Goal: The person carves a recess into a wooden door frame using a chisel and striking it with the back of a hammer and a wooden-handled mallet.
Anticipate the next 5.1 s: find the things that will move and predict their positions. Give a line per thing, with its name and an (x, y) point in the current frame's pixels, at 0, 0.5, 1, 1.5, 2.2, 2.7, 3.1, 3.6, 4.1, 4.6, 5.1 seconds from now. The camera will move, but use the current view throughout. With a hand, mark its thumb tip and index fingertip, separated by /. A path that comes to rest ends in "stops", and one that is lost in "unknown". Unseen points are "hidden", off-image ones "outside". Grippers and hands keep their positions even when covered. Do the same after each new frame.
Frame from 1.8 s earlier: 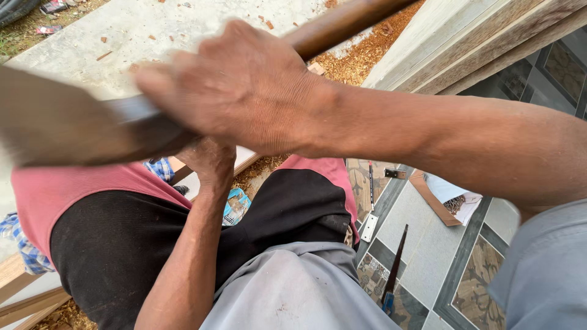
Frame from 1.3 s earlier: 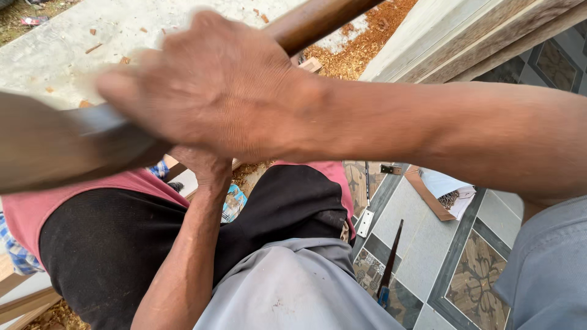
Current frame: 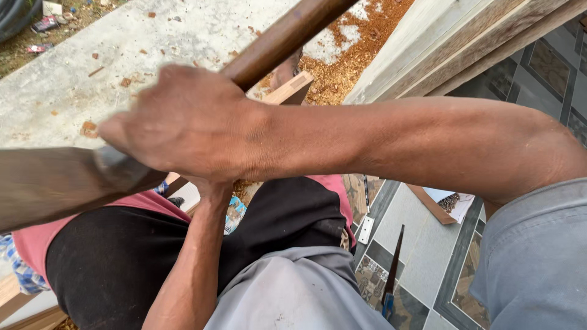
green-handled chisel: hidden hidden (271, 28) (237, 78) (241, 79) (280, 49) (322, 34) (314, 38) (276, 55) (193, 141) (205, 133)
wooden-handled adze hammer: (105, 174) (242, 96) (318, 181) (313, 178) (314, 178) (314, 178) (313, 179) (479, 5) (351, 28) (317, 159) (307, 173)
left hand: (218, 130)/(212, 117) (251, 93)/(240, 83) (298, 9)/(287, 16) (248, 54)/(241, 59) (247, 58)/(237, 64) (314, 45)/(295, 44) (356, 44)/(335, 29) (343, 45)/(324, 29) (301, 50)/(290, 47) (199, 130)/(181, 118) (211, 123)/(192, 117)
right hand: (149, 143)/(153, 131) (287, 102)/(287, 92) (316, 203)/(320, 181) (311, 203)/(318, 184) (311, 204)/(317, 184) (313, 202)/(317, 183) (312, 204)/(315, 180) (395, 59)/(414, 30) (346, 69)/(363, 49) (316, 183)/(324, 167) (308, 199)/(319, 185)

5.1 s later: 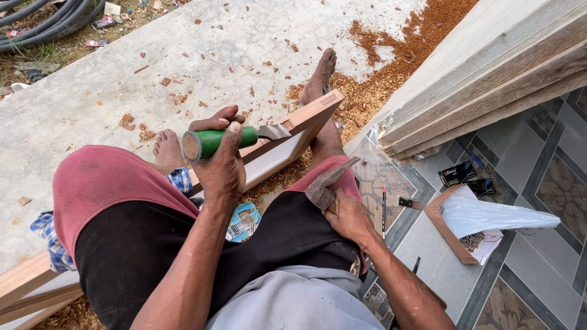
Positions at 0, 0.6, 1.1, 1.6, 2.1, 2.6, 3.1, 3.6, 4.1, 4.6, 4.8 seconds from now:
green-handled chisel: (233, 139) (241, 142) hidden hidden hidden (311, 12) (264, 87) (259, 90) (256, 93) (261, 97) (265, 95)
wooden-handled adze hammer: (326, 186) (349, 90) (174, 132) (168, 142) (203, 131) (369, 158) (325, 194) stops
left hand: (240, 131)/(223, 124) (254, 128)/(243, 124) (257, 130)/(234, 119) (247, 136)/(234, 126) (263, 135)/(252, 119) outside (278, 69)/(266, 72) (264, 72)/(253, 75) (261, 76)/(250, 78) (272, 82)/(258, 83) (279, 81)/(265, 82)
right hand: (324, 212)/(336, 199) (343, 126)/(358, 109) (224, 110)/(219, 92) (214, 131)/(213, 113) (253, 126)/(254, 112) (354, 180)/(366, 162) (323, 218)/(332, 200) (324, 218)/(333, 200) stops

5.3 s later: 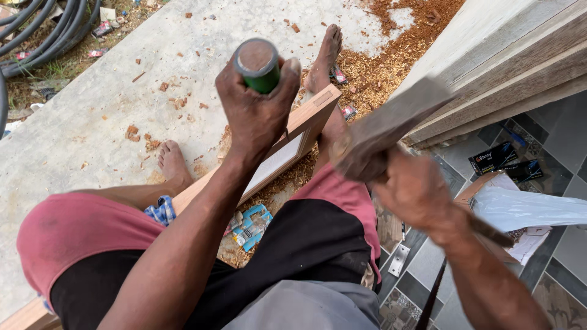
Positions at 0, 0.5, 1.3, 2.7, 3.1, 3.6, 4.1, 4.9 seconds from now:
green-handled chisel: (261, 79) (305, 58) hidden (293, 60) (273, 87) (254, 83) (283, 67) (292, 58)
wooden-handled adze hammer: (376, 139) (531, 119) (532, 147) (387, 4) (321, 40) (377, 68) (390, 82) (388, 87)
left hand: (295, 62)/(282, 68) (337, 57)/(321, 44) unknown
right hand: (365, 179)/(376, 154) (397, 50)/(416, 15) (440, 39)/(457, 29) (359, 49)/(374, 15) (335, 87)/(346, 42) (364, 118)/(381, 87) (378, 129)/(395, 95) (377, 136)/(394, 102)

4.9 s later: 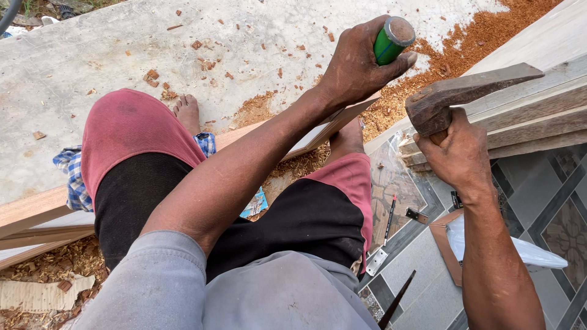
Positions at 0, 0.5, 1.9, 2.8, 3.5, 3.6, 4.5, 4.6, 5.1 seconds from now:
green-handled chisel: (389, 47) (403, 48) (356, 54) (251, 107) (262, 112) (265, 114) (250, 127) (247, 120) (243, 125)
wooden-handled adze hammer: (440, 101) (435, 103) (474, 42) (353, 184) (353, 184) (356, 183) (228, 89) (198, 84) (185, 96)
left hand: (416, 59)/(404, 36) (429, 61)/(413, 40) (382, 58)/(374, 46) (259, 94)/(244, 82) (271, 106)/(254, 93) (276, 107)/(260, 95) (276, 112)/(267, 107) (280, 116)/(263, 100) (277, 116)/(260, 96)
right hand: (417, 137)/(439, 115) (411, 139)/(433, 121) (435, 84)/(462, 60) (341, 207)/(352, 191) (343, 207)/(355, 191) (344, 205)/(357, 188) (278, 78)/(275, 54) (269, 78)/(265, 50) (256, 79)/(257, 56)

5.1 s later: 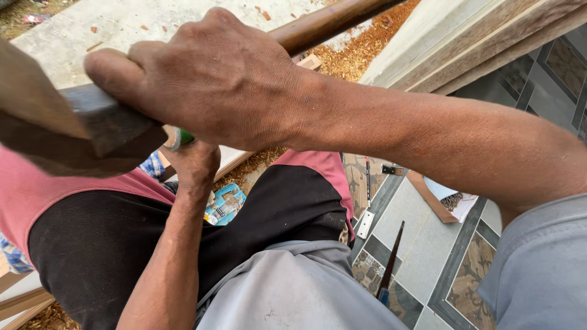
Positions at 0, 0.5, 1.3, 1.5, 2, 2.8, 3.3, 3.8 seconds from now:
green-handled chisel: (183, 137) (185, 139) (197, 138) (199, 138) (190, 145) hidden hidden hidden
wooden-handled adze hammer: (83, 128) (98, 119) (145, 108) (124, 117) (82, 132) (149, 106) (133, 115) (181, 109)
left hand: (217, 118)/(193, 103) (214, 120)/(181, 105) (232, 108)/(194, 91) (231, 118)/(190, 100) (226, 128)/(184, 107) (230, 114)/(198, 100) (229, 116)/(196, 101) (230, 109)/(201, 95)
right hand: (161, 89)/(151, 65) (167, 85)/(157, 61) (197, 92)/(188, 66) (187, 93)/(180, 68) (171, 100)/(164, 78) (205, 90)/(194, 68) (195, 96)/(180, 71) (231, 102)/(234, 89)

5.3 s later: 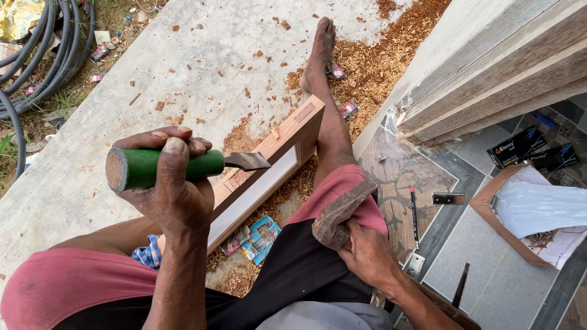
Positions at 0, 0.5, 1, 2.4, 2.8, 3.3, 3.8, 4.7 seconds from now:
green-handled chisel: (183, 166) (178, 158) (191, 156) (195, 152) (197, 156) hidden hidden (230, 107)
wooden-handled adze hammer: (338, 216) (338, 217) (337, 218) (337, 221) (335, 220) (446, 86) (415, 73) (241, 71)
left hand: (176, 144)/(160, 145) (166, 136)/(148, 136) (193, 134)/(176, 132) (196, 127)/(176, 123) (202, 128)/(182, 124) (222, 137)/(191, 125) (226, 120)/(175, 99) (261, 92)/(250, 89)
right hand: (337, 246)/(343, 220) (338, 247)/(343, 220) (338, 250)/(344, 225) (339, 255)/(346, 228) (339, 253)/(345, 228) (198, 117)/(215, 72) (140, 103)/(122, 76) (305, 88)/(312, 63)

